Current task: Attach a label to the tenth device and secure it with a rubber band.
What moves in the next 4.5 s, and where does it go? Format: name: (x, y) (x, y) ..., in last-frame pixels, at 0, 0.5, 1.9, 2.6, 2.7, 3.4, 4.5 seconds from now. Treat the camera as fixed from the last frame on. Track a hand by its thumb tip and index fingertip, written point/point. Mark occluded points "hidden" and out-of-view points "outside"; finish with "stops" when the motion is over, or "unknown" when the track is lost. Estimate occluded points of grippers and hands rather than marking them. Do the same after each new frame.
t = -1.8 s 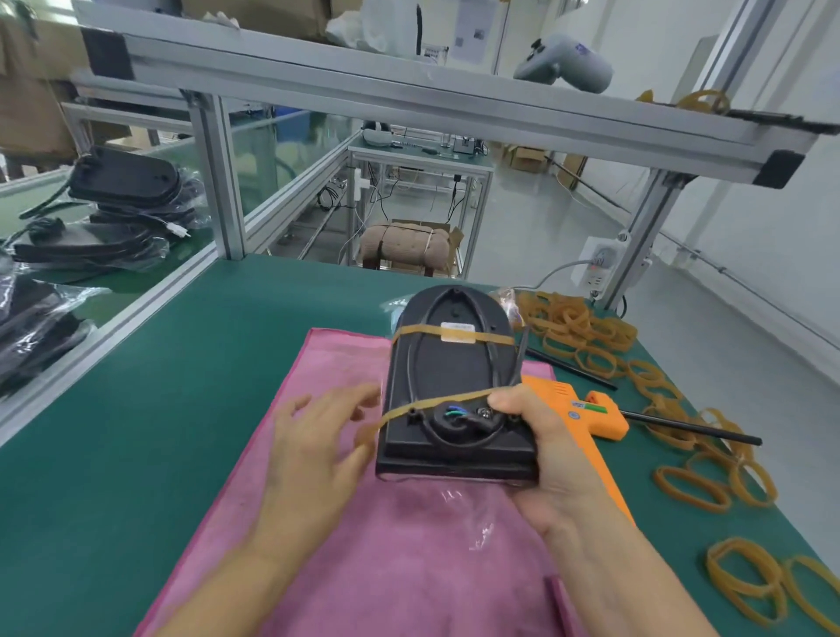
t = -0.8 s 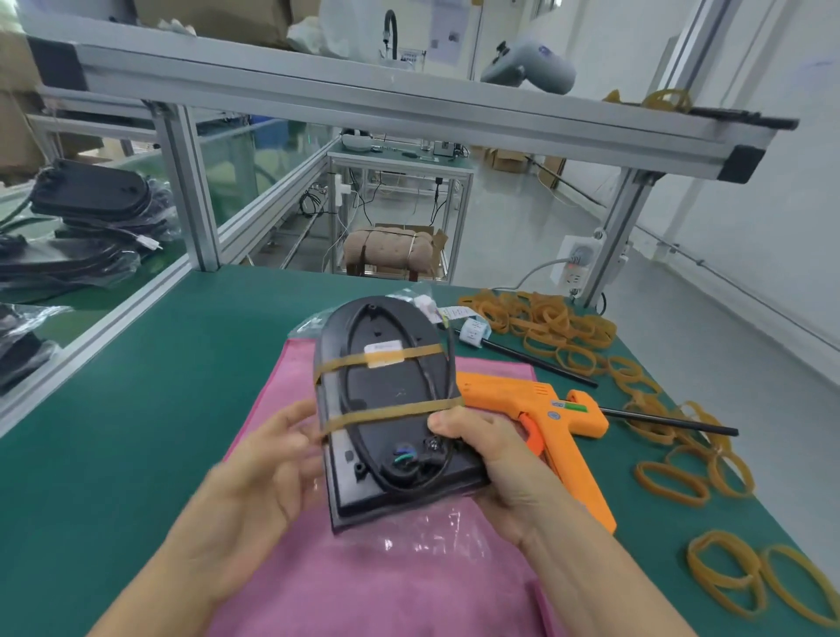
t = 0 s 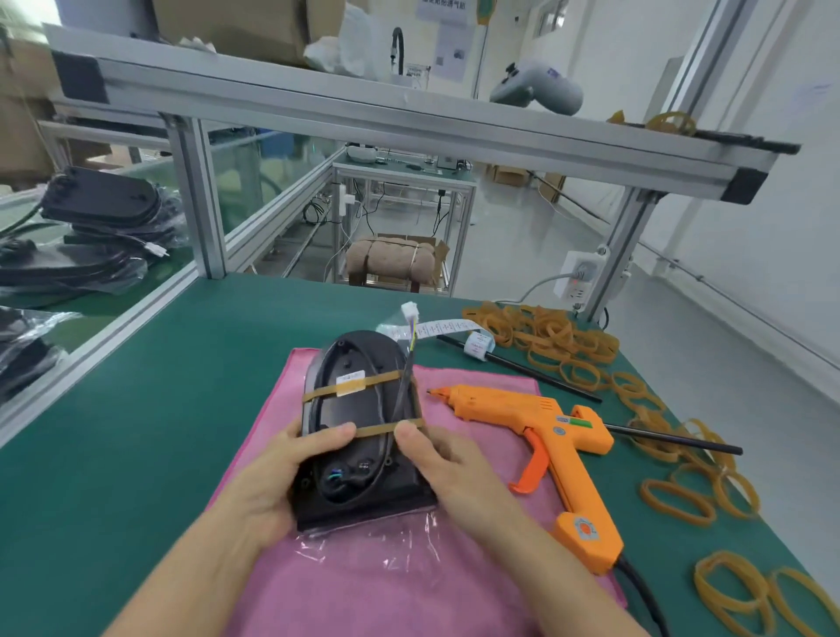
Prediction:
black device with coiled cable: (360, 427) (368, 443) (362, 440) (363, 442) (362, 442) (364, 442) (354, 384)
tan rubber band: (373, 429) (389, 444) (376, 444) (378, 442) (377, 443) (379, 443) (361, 388)
orange hot glue gun: (545, 429) (545, 429) (545, 429) (555, 433) (556, 432) (544, 410) (463, 364)
left hand: (371, 454)/(367, 424) (371, 447)/(367, 426) (356, 440)/(344, 398) (357, 441)/(339, 397) (357, 442)/(339, 399) (358, 443)/(342, 404) (357, 400)/(324, 357)
right hand: (392, 423)/(379, 453) (431, 447)/(424, 451) (560, 451)/(556, 418) (541, 480)/(567, 478) (538, 479)/(564, 474) (525, 473)/(504, 446) (551, 415)/(504, 379)

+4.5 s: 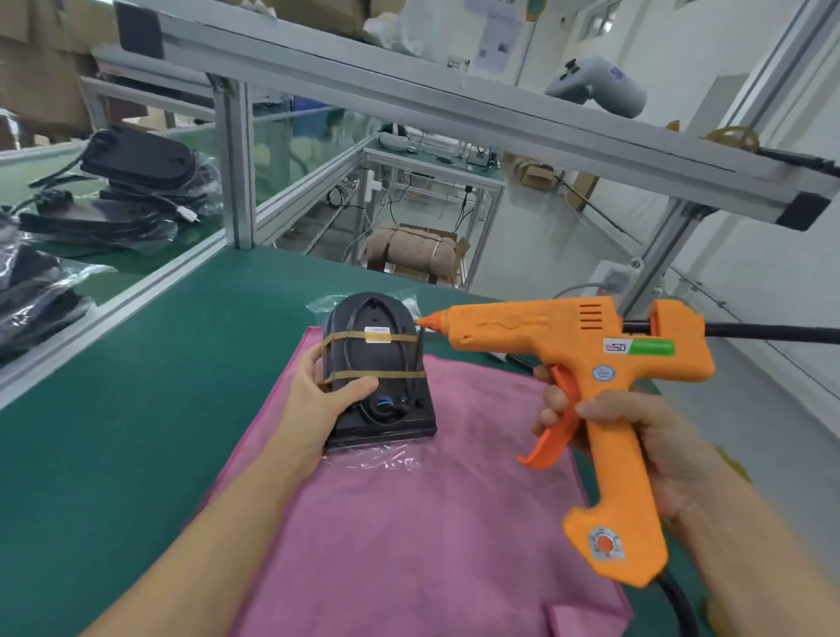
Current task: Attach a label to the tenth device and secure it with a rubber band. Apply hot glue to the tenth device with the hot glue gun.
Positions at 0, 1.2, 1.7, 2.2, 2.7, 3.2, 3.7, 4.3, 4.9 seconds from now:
orange hot glue gun: (591, 355) hidden hidden (544, 397) (541, 395) (550, 400) (559, 403) (543, 397) (550, 389)

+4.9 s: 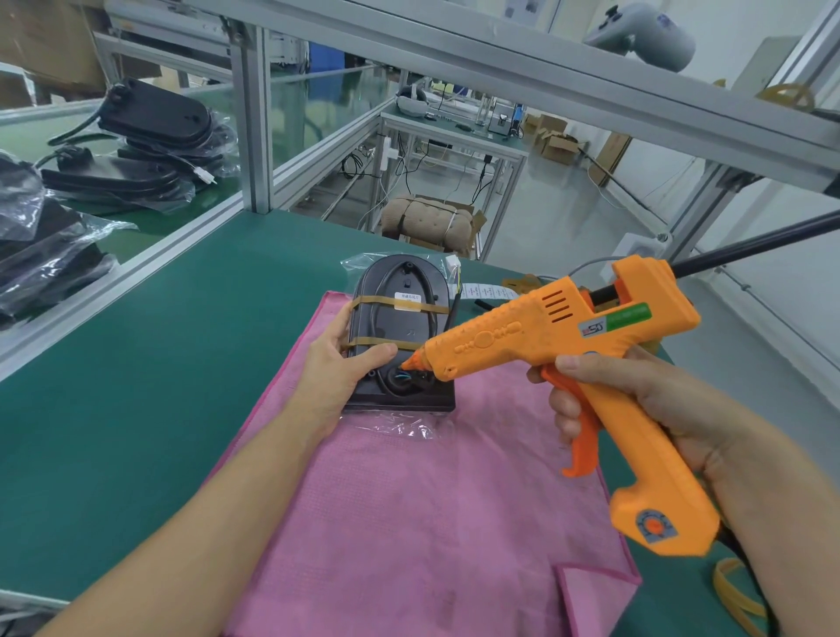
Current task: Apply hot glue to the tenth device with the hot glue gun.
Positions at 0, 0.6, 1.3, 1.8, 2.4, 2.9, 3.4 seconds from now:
orange hot glue gun: (579, 347) (582, 349) (577, 352) (588, 361) (571, 353) (581, 352) (591, 358)
right hand: (559, 363)/(555, 390) (561, 366)/(551, 393) (556, 372)/(543, 392) (564, 379)/(554, 402) (547, 371)/(534, 391) (554, 371)/(538, 400) (565, 379)/(541, 396)

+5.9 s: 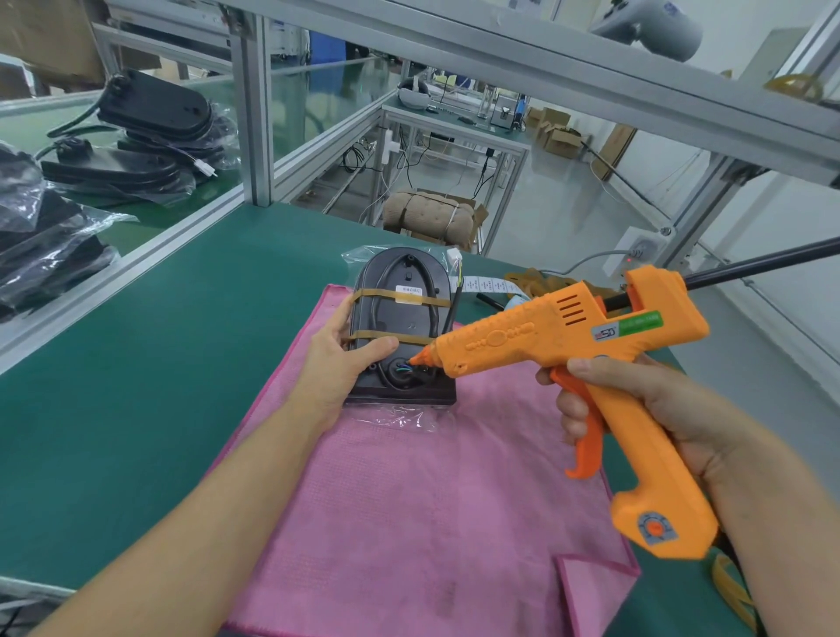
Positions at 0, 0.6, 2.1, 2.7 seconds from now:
black device with coiled cable: (404, 327) (403, 327) (380, 315) (43, 152)
tan rubber band: (403, 338) (402, 338) (383, 322) (65, 159)
orange hot glue gun: (591, 349) (591, 352) (557, 399) (557, 399)
left hand: (395, 345)/(375, 292) (396, 345)/(374, 290) (379, 332)/(358, 286) (35, 153)/outside
right hand: (576, 359)/(540, 381) (566, 371)/(537, 382) (423, 320)/(460, 284) (128, 158)/(155, 123)

